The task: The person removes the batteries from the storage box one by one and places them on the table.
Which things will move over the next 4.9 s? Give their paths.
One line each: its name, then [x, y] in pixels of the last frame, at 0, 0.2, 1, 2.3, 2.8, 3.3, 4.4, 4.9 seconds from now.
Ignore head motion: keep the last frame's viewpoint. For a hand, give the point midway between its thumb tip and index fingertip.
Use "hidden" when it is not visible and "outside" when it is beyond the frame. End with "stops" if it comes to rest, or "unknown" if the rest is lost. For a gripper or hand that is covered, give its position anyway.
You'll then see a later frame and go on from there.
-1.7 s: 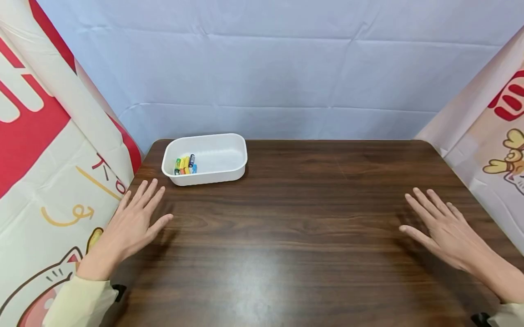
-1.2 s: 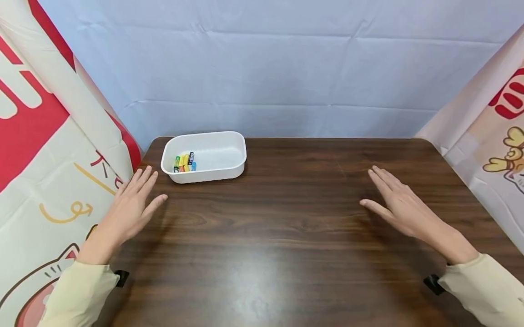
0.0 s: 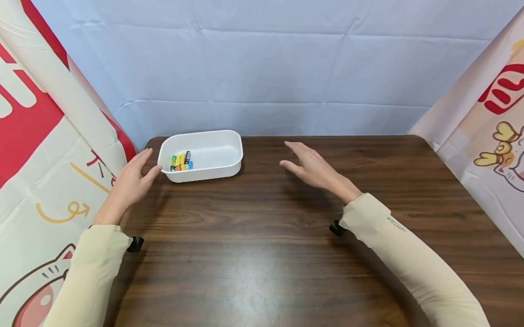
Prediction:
white plastic storage box: [201, 155] [201, 155] [201, 155] [200, 157] [200, 160] [202, 164] [208, 178] [212, 186]
left hand: [163, 157] [162, 155] [164, 155] [167, 157] [167, 160] [167, 165] [171, 178] [175, 187]
right hand: [288, 152] [279, 149] [253, 149] [245, 150] [246, 153] [246, 159] [256, 175] [261, 183]

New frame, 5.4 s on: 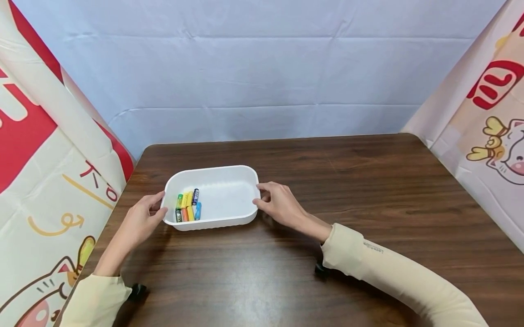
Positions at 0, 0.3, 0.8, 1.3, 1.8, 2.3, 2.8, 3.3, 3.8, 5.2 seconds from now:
white plastic storage box: [210, 196] [213, 201] [215, 205] [217, 208] [216, 208] [216, 208] [216, 208] [217, 208] [228, 208] [234, 208]
light blue battery: [198, 211] [198, 211] [198, 211] [198, 211] [198, 211] [198, 211] [198, 211] [198, 211] [198, 211] [220, 222]
left hand: [172, 201] [171, 204] [173, 210] [175, 214] [175, 214] [176, 212] [178, 212] [179, 212] [189, 212] [196, 213]
right hand: [261, 193] [263, 197] [266, 201] [269, 205] [269, 204] [260, 200] [231, 202] [218, 210] [219, 219] [226, 229]

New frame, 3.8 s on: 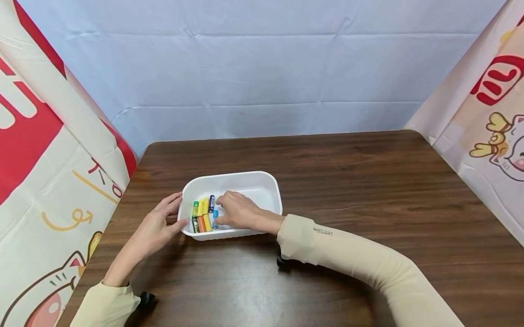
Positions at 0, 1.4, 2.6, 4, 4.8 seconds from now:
light blue battery: [215, 219] [221, 218] [246, 198] [330, 184] [318, 197]
right hand: [222, 216] [229, 225] [253, 201] [334, 189] [323, 199]

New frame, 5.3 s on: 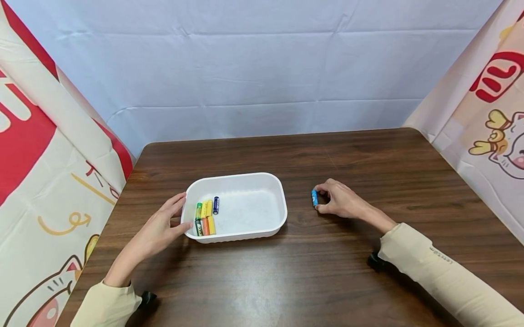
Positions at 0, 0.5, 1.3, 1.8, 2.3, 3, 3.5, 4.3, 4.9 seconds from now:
dark blue battery: [216, 205] [216, 205] [216, 205] [216, 205] [216, 205] [216, 205] [216, 204] [217, 201] [236, 171]
right hand: [321, 200] [321, 199] [315, 187] [267, 177] [236, 189] [225, 200] [222, 204] [225, 206] [244, 176]

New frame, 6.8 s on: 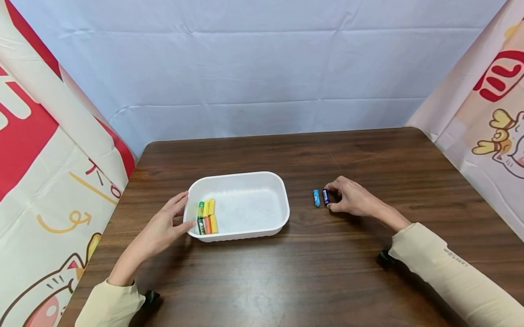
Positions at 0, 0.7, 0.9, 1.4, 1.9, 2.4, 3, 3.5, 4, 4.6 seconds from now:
right hand: [333, 197] [333, 198] [332, 194] [332, 187] [329, 182] [281, 171] [228, 203] [221, 223] [219, 225] [225, 221]

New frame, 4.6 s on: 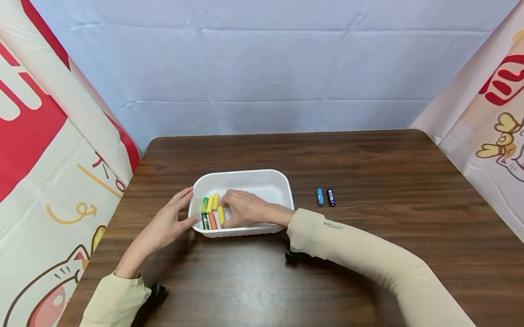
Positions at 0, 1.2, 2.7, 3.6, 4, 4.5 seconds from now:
yellow battery: [222, 215] [336, 161] [345, 199] stops
right hand: [229, 218] [341, 168] [349, 199] [350, 198] [340, 184] [284, 168]

